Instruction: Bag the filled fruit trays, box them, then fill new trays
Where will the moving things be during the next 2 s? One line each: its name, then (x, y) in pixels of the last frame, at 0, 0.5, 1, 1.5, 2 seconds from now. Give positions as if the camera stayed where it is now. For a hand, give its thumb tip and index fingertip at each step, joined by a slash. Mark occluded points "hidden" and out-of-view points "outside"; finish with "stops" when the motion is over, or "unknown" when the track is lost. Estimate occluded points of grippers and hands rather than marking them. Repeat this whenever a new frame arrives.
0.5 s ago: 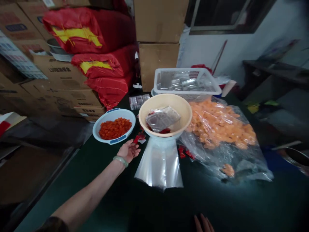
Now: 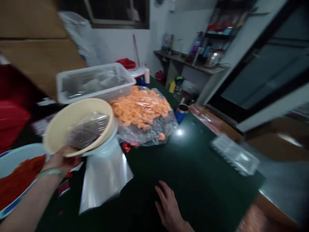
stack of clear plastic trays: (235, 155) (230, 154) (196, 184) (155, 215) (163, 228)
right hand: (162, 201)/(158, 187) (239, 151)/(243, 151) (202, 184)/(198, 177) unknown

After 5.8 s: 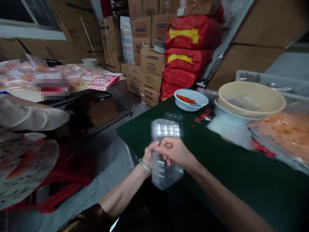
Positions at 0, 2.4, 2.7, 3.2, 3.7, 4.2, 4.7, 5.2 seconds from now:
stack of clear plastic trays: (167, 153) (145, 127) (149, 121) (145, 151) (143, 153) (142, 153) (98, 155) (104, 159)
clear plastic tray: hidden hidden hidden hidden hidden hidden (144, 145) (139, 132)
left hand: (158, 140)/(167, 156) (134, 117)/(143, 117) (141, 112)/(147, 112) (138, 139)/(148, 153) (136, 142)/(146, 156) (136, 144)/(140, 149) (78, 154)/(84, 148) (86, 158)/(92, 155)
right hand: (155, 149)/(163, 153) (193, 127)/(197, 128) (177, 131)/(182, 125) (136, 144)/(146, 147) (134, 146)/(145, 149) (135, 148)/(139, 152) (157, 142)/(161, 146) (157, 135)/(159, 140)

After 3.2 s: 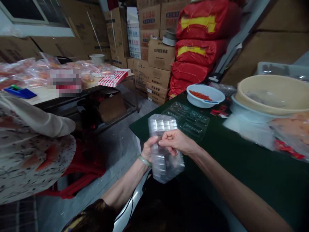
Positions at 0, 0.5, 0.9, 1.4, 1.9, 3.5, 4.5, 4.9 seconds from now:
stack of clear plastic trays: (165, 148) (163, 150) (161, 150) (114, 151) (123, 155) (160, 168) (160, 159) (213, 175)
clear plastic tray: hidden hidden hidden (160, 142) (154, 128) stops
clear plastic tray: hidden hidden hidden hidden hidden (198, 174) (180, 140) (173, 141)
left hand: (158, 137)/(168, 150) (156, 139)/(166, 154) (154, 141)/(158, 146) (96, 149)/(102, 144) (107, 153)/(112, 151) (143, 156)/(153, 156) (143, 143)/(146, 144) (209, 164)/(215, 168)
right hand: (156, 142)/(164, 144) (155, 143)/(164, 146) (153, 145)/(158, 149) (173, 140)/(177, 143) (173, 132)/(175, 137) (198, 169)/(204, 177) (191, 147)/(194, 144) (203, 180)/(215, 185)

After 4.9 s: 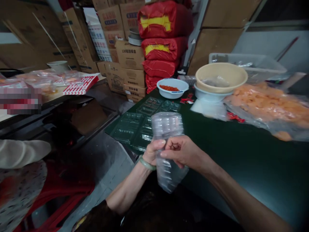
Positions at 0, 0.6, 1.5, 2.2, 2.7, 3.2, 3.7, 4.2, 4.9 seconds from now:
stack of clear plastic trays: (169, 150) (183, 150) (186, 149) (183, 142) (187, 150) (181, 147) (135, 133) (185, 148) (239, 171)
clear plastic tray: hidden hidden hidden hidden hidden hidden (200, 157) (197, 155) (193, 152)
left hand: (165, 142)/(173, 144) (182, 138)/(188, 154) (179, 138)/(180, 141) (173, 122)/(179, 125) (178, 130)/(187, 136) (168, 127)/(180, 136) (114, 122)/(127, 116) (177, 129)/(182, 126) (250, 160)/(242, 151)
right hand: (160, 156)/(171, 158) (178, 145)/(185, 152) (183, 146)/(189, 149) (194, 121)/(199, 125) (177, 145)/(183, 150) (169, 144)/(173, 147) (225, 150)/(232, 161) (215, 145)/(214, 148) (225, 170)/(235, 180)

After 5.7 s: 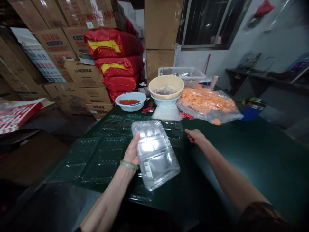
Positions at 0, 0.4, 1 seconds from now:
stack of clear plastic trays: (155, 153) (179, 164) (154, 144)
clear plastic tray: (173, 132) (173, 134) (173, 139)
left hand: (142, 132)/(151, 133) (176, 142)/(178, 143) (141, 126)/(151, 123)
right hand: (184, 129)/(190, 131) (168, 163)/(178, 162) (202, 144)/(208, 152)

